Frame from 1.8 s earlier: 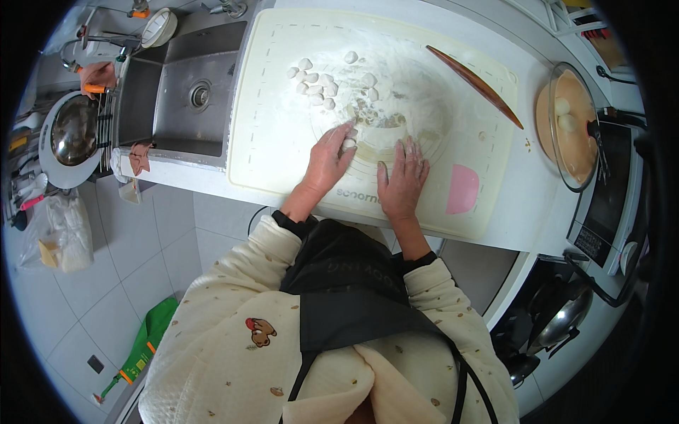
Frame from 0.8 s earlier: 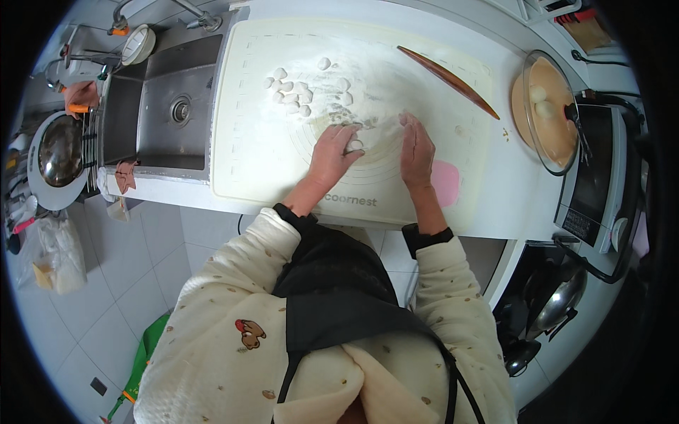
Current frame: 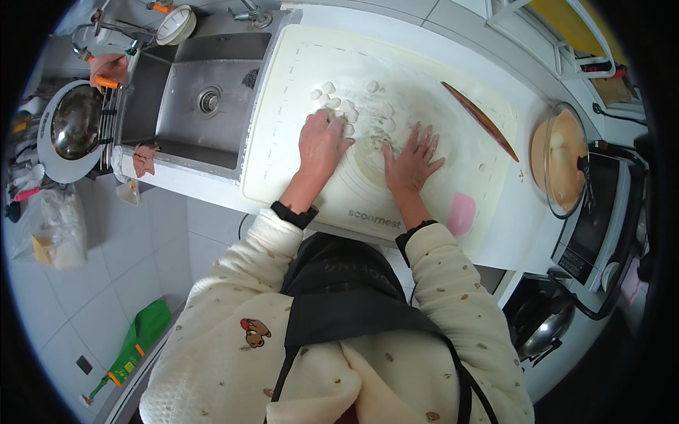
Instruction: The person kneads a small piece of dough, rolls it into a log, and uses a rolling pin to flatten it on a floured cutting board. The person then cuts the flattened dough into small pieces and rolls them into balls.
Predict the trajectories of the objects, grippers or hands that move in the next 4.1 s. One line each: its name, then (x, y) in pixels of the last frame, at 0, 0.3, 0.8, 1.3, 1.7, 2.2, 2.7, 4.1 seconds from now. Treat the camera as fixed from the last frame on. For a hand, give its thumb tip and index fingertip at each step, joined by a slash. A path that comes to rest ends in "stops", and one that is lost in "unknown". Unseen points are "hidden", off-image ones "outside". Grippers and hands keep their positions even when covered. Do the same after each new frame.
left hand: (346, 141)/(339, 125) (364, 157)/(358, 144) (372, 190)/(369, 167) (340, 142)/(328, 128) (364, 164)/(355, 151) (383, 188)/(393, 169) (358, 159)/(361, 140) (388, 182)/(392, 165)
right hand: (382, 145)/(417, 124) (388, 148)/(416, 127) (390, 147)/(423, 130) (352, 151)/(390, 125) (374, 161)/(400, 132) (414, 151)/(443, 136) (371, 144)/(407, 124) (412, 135)/(434, 126)

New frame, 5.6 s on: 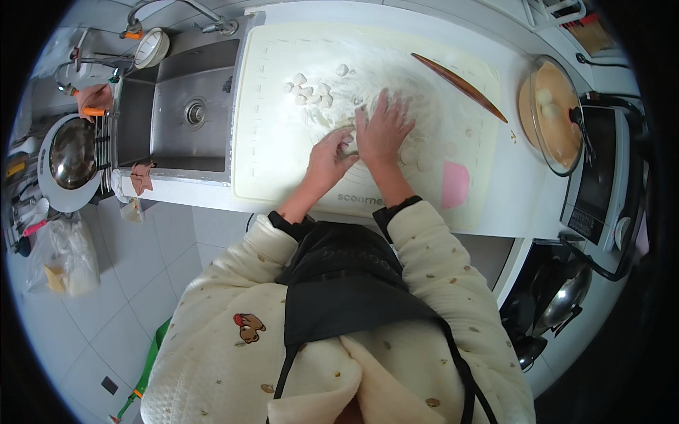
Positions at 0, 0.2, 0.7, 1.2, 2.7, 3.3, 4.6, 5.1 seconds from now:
left hand: (357, 159)/(352, 131) (332, 137)/(323, 121) (342, 146)/(341, 137) (367, 161)/(361, 138) (370, 169)/(363, 137) (331, 110)/(321, 99) (354, 165)/(353, 140) (346, 166)/(333, 128)
right hand: (359, 117)/(386, 93) (353, 126)/(378, 101) (359, 132)/(372, 103) (394, 117)/(412, 99) (374, 107)/(395, 87) (338, 135)/(362, 105) (384, 122)/(394, 105) (341, 124)/(362, 94)

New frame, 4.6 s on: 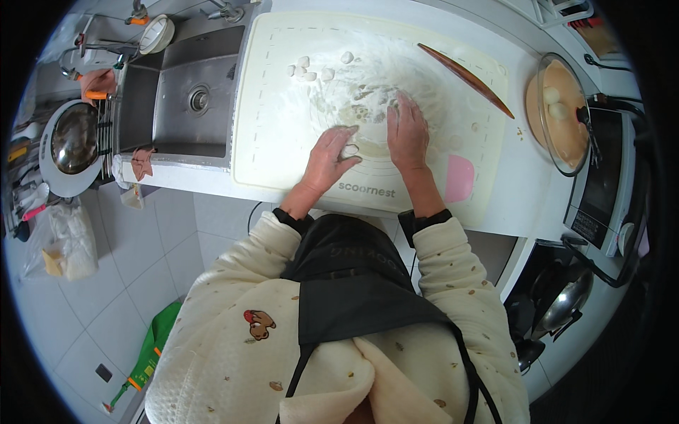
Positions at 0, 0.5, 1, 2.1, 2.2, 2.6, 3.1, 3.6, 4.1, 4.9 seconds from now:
small white dough piece: (310, 76) (310, 76) (310, 76) (310, 76) (310, 76) (310, 76) (310, 76) (311, 73) (334, 133) (339, 146)
small white dough piece: (327, 74) (327, 74) (331, 73) (345, 140) (340, 142) (337, 145) hidden hidden hidden hidden
left hand: (356, 154)/(355, 127) (348, 154)/(335, 114) (336, 89)/(339, 71) (349, 144)/(347, 125) (346, 147)/(347, 125) (343, 155)/(338, 124) (307, 145)/(298, 119) (322, 87)/(320, 76) (344, 144)/(339, 128) (346, 154)/(335, 120)
right hand: (387, 111)/(398, 93) (343, 111)/(366, 82) (326, 135)/(345, 101) (382, 128)/(391, 108) (384, 128)/(392, 109) (380, 130)/(389, 110) (314, 124)/(336, 90) (317, 129)/(334, 95) (383, 110)/(396, 90) (352, 112)/(371, 90)

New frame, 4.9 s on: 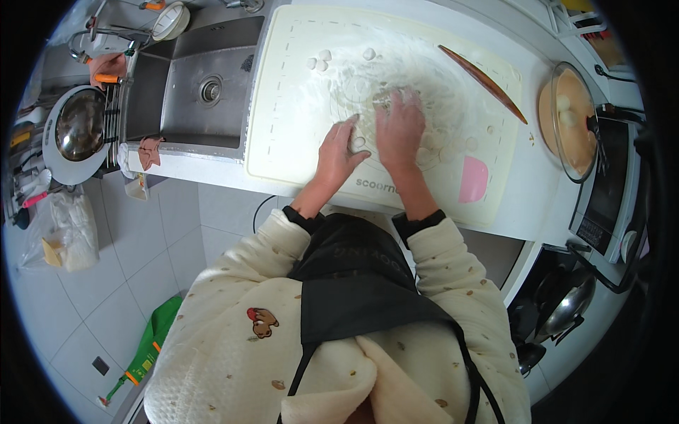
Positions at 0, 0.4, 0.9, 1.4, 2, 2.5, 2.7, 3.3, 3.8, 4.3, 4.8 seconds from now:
small white dough piece: (325, 55) (325, 55) (325, 55) (325, 55) (325, 55) (325, 55) (325, 55) (325, 55) (327, 54) (342, 142) (346, 141)
small white dough piece: (312, 64) (312, 64) (317, 103) (352, 139) hidden hidden hidden hidden hidden hidden hidden
small white dough piece: (321, 66) (321, 66) (321, 66) (321, 66) (321, 66) (321, 66) (319, 100) hidden hidden hidden hidden
left hand: (362, 151)/(353, 117) (320, 118)/(309, 96) (328, 119)/(325, 104) (354, 148)/(353, 127) (327, 142)/(323, 119) (339, 79)/(323, 71) (339, 111)/(320, 103) (333, 146)/(320, 124) (342, 69)/(333, 55) (349, 148)/(350, 120) (353, 147)/(347, 129)
right hand: (371, 110)/(391, 88) (333, 122)/(355, 90) (346, 121)/(357, 91) (396, 104)/(409, 91) (329, 115)/(350, 83) (326, 125)/(345, 91) (348, 126)/(357, 97) (328, 115)/(346, 84) (327, 122)/(342, 88) (377, 99)/(391, 79) (376, 115)/(387, 97)

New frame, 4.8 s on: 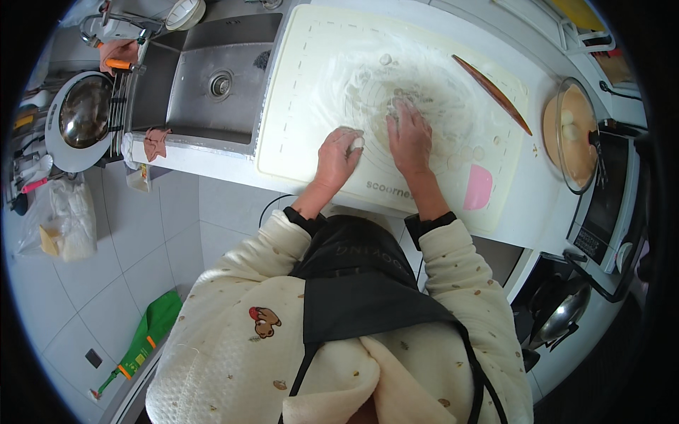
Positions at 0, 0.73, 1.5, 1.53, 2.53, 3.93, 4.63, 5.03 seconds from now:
small white dough piece: (386, 59) (386, 59) (352, 108) (350, 116) hidden hidden hidden hidden
left hand: (363, 149)/(358, 131) (325, 142)/(318, 123) (357, 117)/(353, 104) (354, 128)/(350, 114) (325, 138)/(320, 136) (388, 132)/(394, 104) (381, 126)/(388, 89) (385, 91)/(397, 72)
right hand: (387, 118)/(398, 101) (324, 126)/(342, 92) (364, 127)/(369, 111) (370, 122)/(376, 109) (333, 129)/(346, 95) (389, 139)/(417, 106) (400, 153)/(421, 114) (413, 100)/(419, 74)

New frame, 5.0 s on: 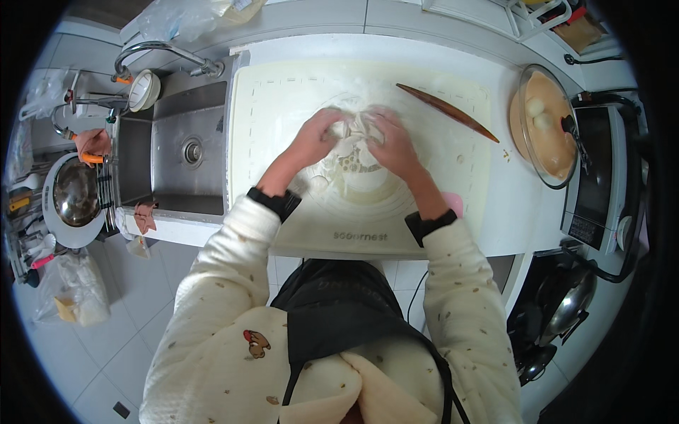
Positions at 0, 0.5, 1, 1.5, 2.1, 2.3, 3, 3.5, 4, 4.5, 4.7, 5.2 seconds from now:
left hand: (337, 137)/(345, 115) (286, 162)/(288, 151) (318, 145)/(323, 137) (328, 120)/(334, 112) (315, 144)/(317, 128) (341, 174)/(339, 143) (342, 179)/(336, 150) (342, 184)/(340, 153) (356, 169)/(371, 146) (365, 194)/(377, 178) (364, 202)/(375, 183) (349, 170)/(337, 140)
right hand: (367, 140)/(367, 112) (306, 202)/(306, 164) (379, 140)/(396, 120) (334, 141)/(337, 110) (326, 193)/(335, 163) (343, 172)/(361, 139) (357, 180)/(366, 154) (346, 185)/(350, 156) (356, 214)/(363, 186) (390, 190)/(399, 167) (396, 203)/(404, 184) (395, 168)/(427, 145)

